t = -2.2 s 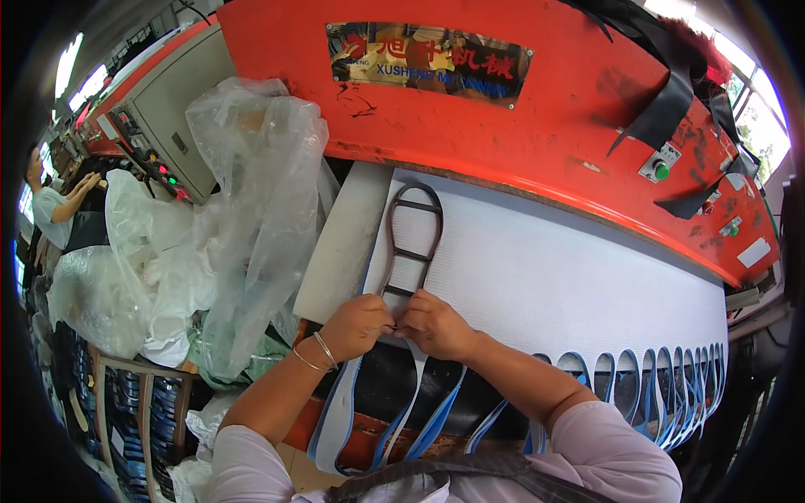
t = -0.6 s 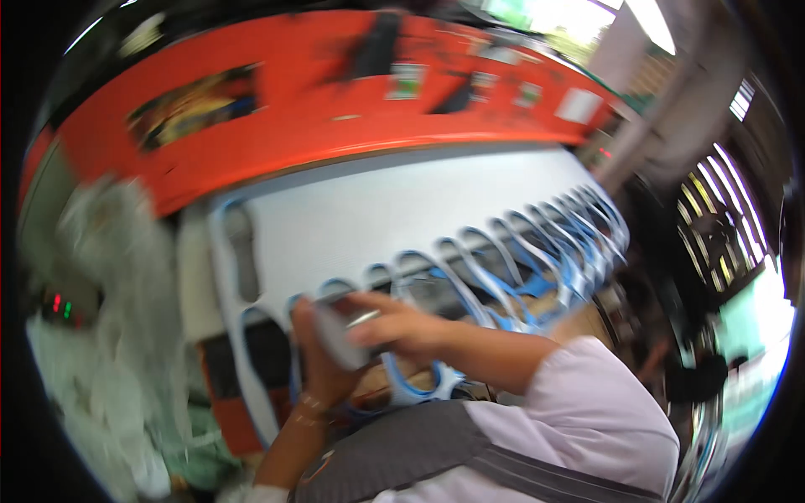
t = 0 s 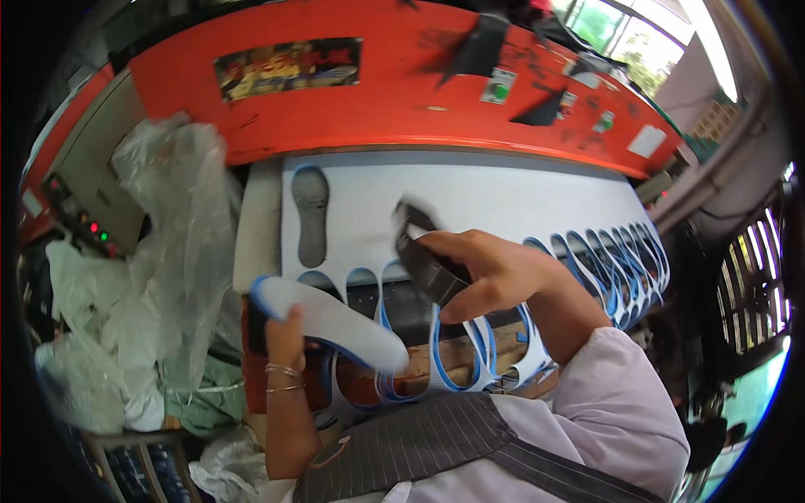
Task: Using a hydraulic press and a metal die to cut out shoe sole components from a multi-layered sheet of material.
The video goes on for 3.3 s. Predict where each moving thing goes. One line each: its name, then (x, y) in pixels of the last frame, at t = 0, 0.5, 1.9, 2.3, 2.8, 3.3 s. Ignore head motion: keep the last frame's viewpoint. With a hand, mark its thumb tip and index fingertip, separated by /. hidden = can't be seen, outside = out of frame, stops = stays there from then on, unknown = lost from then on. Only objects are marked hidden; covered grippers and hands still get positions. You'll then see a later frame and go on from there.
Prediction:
metal sole-shaped cutting die: (428, 258) (350, 207) hidden hidden hidden (360, 219)
white and blue layered sheet: (484, 207) (472, 216) (561, 237) (561, 237) (508, 207) (500, 222)
white and blue sole cutout: (333, 324) (358, 348) (381, 244) stops
left hand: (298, 303)/(297, 301) (356, 289)/(330, 255) (583, 148)/(567, 153) (478, 243)/(458, 248) (486, 280)/(461, 282) (408, 270)/(396, 257)
right hand: (448, 313)/(427, 274) (372, 274)/(354, 238) (661, 139)/(661, 153) (604, 205)/(609, 189) (502, 269)/(499, 256) (389, 221)/(369, 207)

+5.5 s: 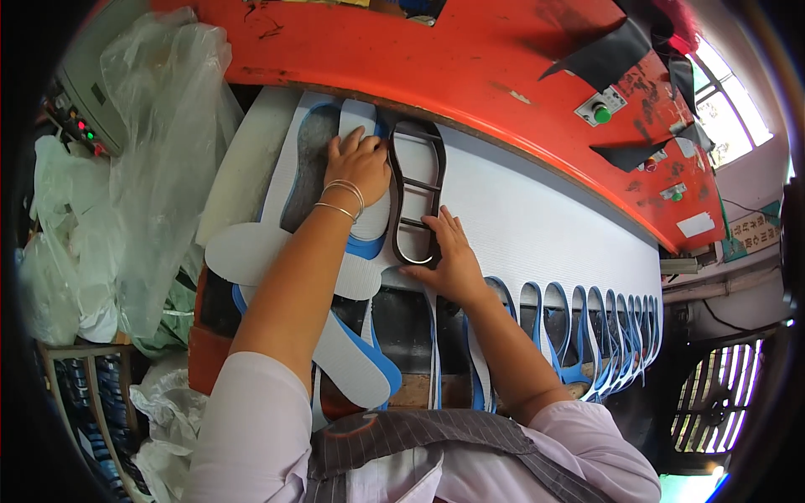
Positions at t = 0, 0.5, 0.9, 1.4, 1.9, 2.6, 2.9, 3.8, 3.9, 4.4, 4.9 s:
metal sole-shaped cutting die: (416, 195) (411, 186) (431, 180) hidden hidden (423, 185) (409, 199) (418, 198) (490, 173) (448, 190) (449, 206)
white and blue layered sheet: (522, 233) (519, 224) (557, 233) (557, 233) (527, 269) (518, 219) (518, 219) (518, 219) (518, 219) (518, 219) (532, 235)
white and blue sole cutout: hidden hidden hidden hidden hidden (403, 182) (403, 182) (405, 206) (404, 181) (392, 167) (395, 178)
left hand: (378, 164)/(380, 145) (371, 162)/(368, 138) (531, 193)/(529, 187) (608, 194)/(585, 195) (486, 291)/(469, 292) (423, 259)/(416, 247) (410, 281)/(399, 277) (426, 274)/(385, 225) (433, 257)/(395, 213) (413, 186)/(419, 161) (399, 231)/(405, 207)
right hand: (406, 269)/(426, 217) (401, 259)/(422, 198) (664, 214)/(672, 204) (692, 218)/(700, 220) (534, 320)/(540, 302) (475, 270)/(471, 249) (415, 273)/(414, 266) (410, 196)/(402, 189) (463, 162)/(462, 141) (458, 169)/(467, 166) (438, 277)/(453, 230)

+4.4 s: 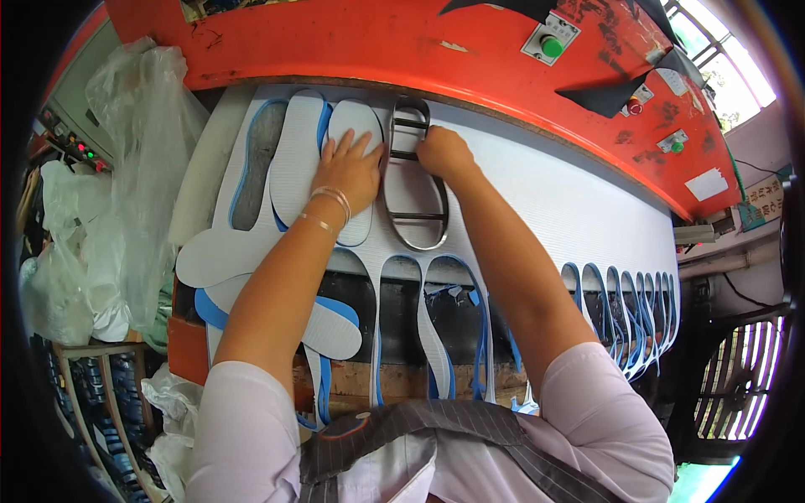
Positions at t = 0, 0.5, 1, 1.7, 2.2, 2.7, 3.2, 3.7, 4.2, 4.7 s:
metal sole-shaped cutting die: (414, 176) (403, 189) (411, 180) hidden hidden (401, 198) (402, 185) (453, 163) (461, 196) (447, 188)
white and blue layered sheet: (503, 207) (505, 216) (554, 221) (554, 221) (554, 329) (515, 241) (515, 241) (515, 241) (515, 241) (523, 228)
off-white cutting board: (208, 170) (202, 175) (205, 197) (205, 197) (205, 197) (205, 197) (205, 197) (205, 197) (205, 197) (229, 166)
white and blue sole cutout: (353, 157) (352, 167) hidden hidden hidden (355, 177) stops
white and blue sole cutout: hidden hidden hidden hidden hidden (400, 197) (400, 197) (404, 178) (403, 186) (397, 190)
left hand: (371, 174)/(378, 149) (358, 220)/(364, 196) (394, 157)/(398, 138) (510, 266)/(482, 267) (458, 354)/(433, 351) (423, 267)/(408, 261) (423, 246)/(408, 237) (418, 254)/(395, 225) (413, 157)/(414, 138) (405, 153)/(408, 133)
right hand: (421, 153)/(433, 149) (400, 265)/(412, 215) (622, 184)/(662, 171) (609, 304)/(616, 274) (532, 369)/(546, 350) (484, 271)/(480, 245) (395, 194)/(363, 171) (452, 121)/(454, 115) (480, 176)/(477, 171) (439, 264)/(458, 212)

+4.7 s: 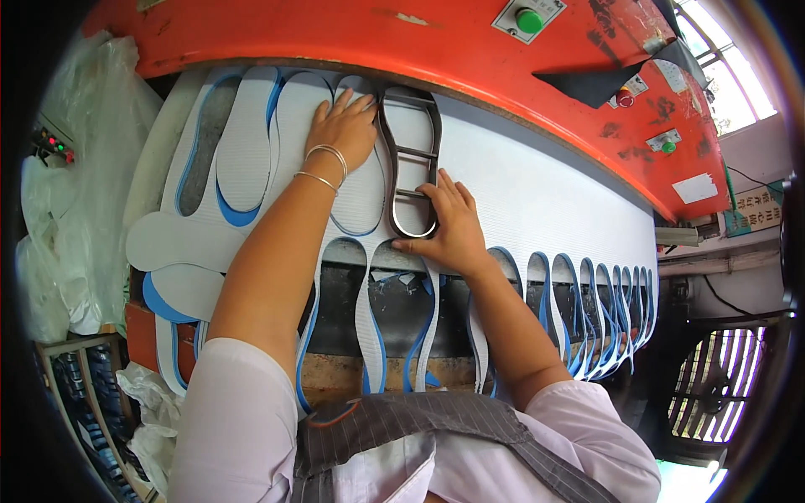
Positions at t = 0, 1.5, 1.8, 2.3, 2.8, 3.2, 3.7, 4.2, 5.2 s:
metal sole-shaped cutting die: (411, 161) hidden hidden (403, 142) (396, 129) (405, 115) (504, 75) (450, 131) (443, 150)
white and blue layered sheet: (491, 207) (544, 300) (531, 285) (464, 159) stops
off-white cutting board: (161, 145) hidden hidden (185, 111) stops
white and blue sole cutout: (358, 163) hidden hidden (358, 113) stops
white and blue sole cutout: hidden hidden hidden (395, 136) (395, 136) (395, 136) (402, 111) (388, 109) (342, 147)
left hand: (366, 123)/(371, 103) (470, 301)/(435, 308) (468, 306)/(432, 312) (406, 201)/(394, 189) (398, 186)/(392, 186) (412, 163)/(407, 159) (410, 171)/(387, 139) (410, 136)/(417, 118) (421, 140)/(419, 115)
right hand: (400, 245)/(423, 188) (524, 335)/(538, 309) (522, 328)/(537, 306) (453, 198)/(445, 175) (402, 137)/(377, 122) (379, 117)/(374, 119) (484, 62)/(482, 51) (459, 105)/(467, 101) (549, 176)/(584, 134)

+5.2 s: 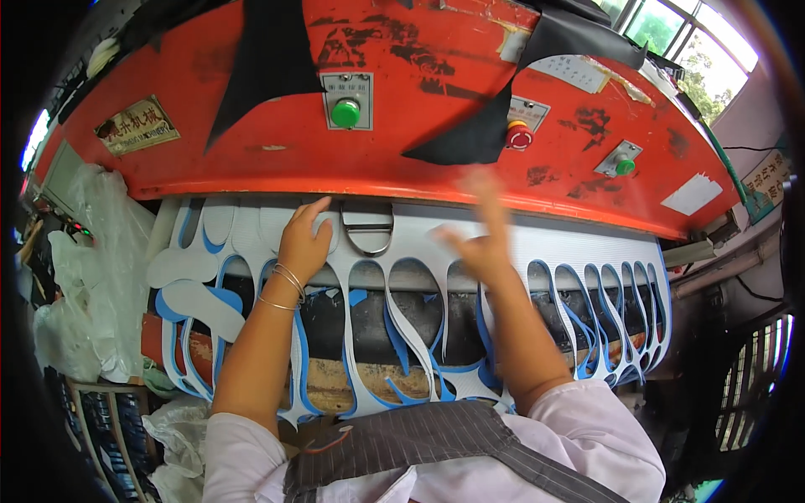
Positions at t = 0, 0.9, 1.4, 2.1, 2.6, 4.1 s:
metal sole-shaped cutting die: (367, 224) (367, 224) (367, 224) (352, 253) (401, 231) (414, 285)
white and blue layered sheet: (428, 239) (440, 298) (425, 241) (375, 326) (375, 326) (443, 301)
off-white cutting board: (161, 229) (157, 242) (154, 252) (177, 289) (177, 289) (166, 284)
white and blue sole cutout: hidden hidden (370, 222) (370, 222) (371, 207) (370, 250)
left hand: (329, 221)/(329, 201) (442, 353)/(418, 357) (430, 385)/(402, 391) (366, 303)/(356, 308) (375, 309)/(351, 274) (384, 260)/(377, 241)
right hand: (433, 234)/(460, 182) (490, 384)/(493, 345) (490, 414)/(491, 393) (364, 257)/(324, 238) (392, 212)/(388, 207) (429, 326)/(450, 269)

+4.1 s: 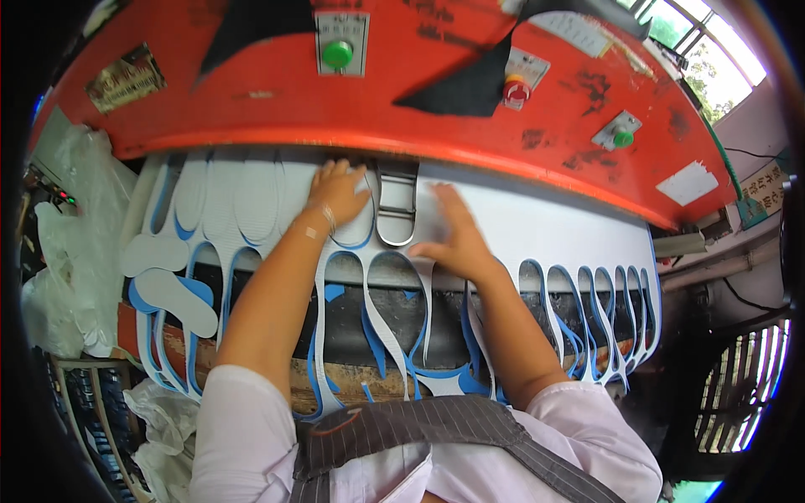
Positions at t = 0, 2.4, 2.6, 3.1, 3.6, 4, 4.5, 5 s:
metal sole-shaped cutting die: (396, 201) (417, 136) (425, 142) (452, 146) (512, 161) (472, 156) (473, 156) (489, 125)
white and blue layered sheet: (428, 220) (442, 220) (442, 220) (442, 220) (442, 220) (442, 220) (445, 223) (513, 144)
off-white cutting board: (138, 201) (199, 112) (199, 112) (199, 112) (199, 112) (199, 112) (186, 119) (217, 65)
white and blue sole cutout: (353, 205) (364, 153) (364, 153) (364, 153) (364, 153) (364, 153) (364, 153) hidden
white and blue sole cutout: hidden (396, 179) (396, 179) (396, 179) (411, 154) (410, 156) (415, 163) (448, 119)
left hand: (366, 188)/(359, 171) (413, 205)/(407, 199) (419, 200)/(413, 193) (443, 206)/(425, 167) (455, 149)/(447, 140) (430, 158)/(436, 143) (430, 160)/(432, 139) (409, 44)/(401, 62)
right hand: (412, 250)/(436, 186) (420, 163)/(404, 151) (418, 154)/(394, 137) (432, 151)/(431, 148) (502, 135)/(501, 133) (466, 147)/(476, 138) (470, 230)/(479, 192) (630, 94)/(641, 89)

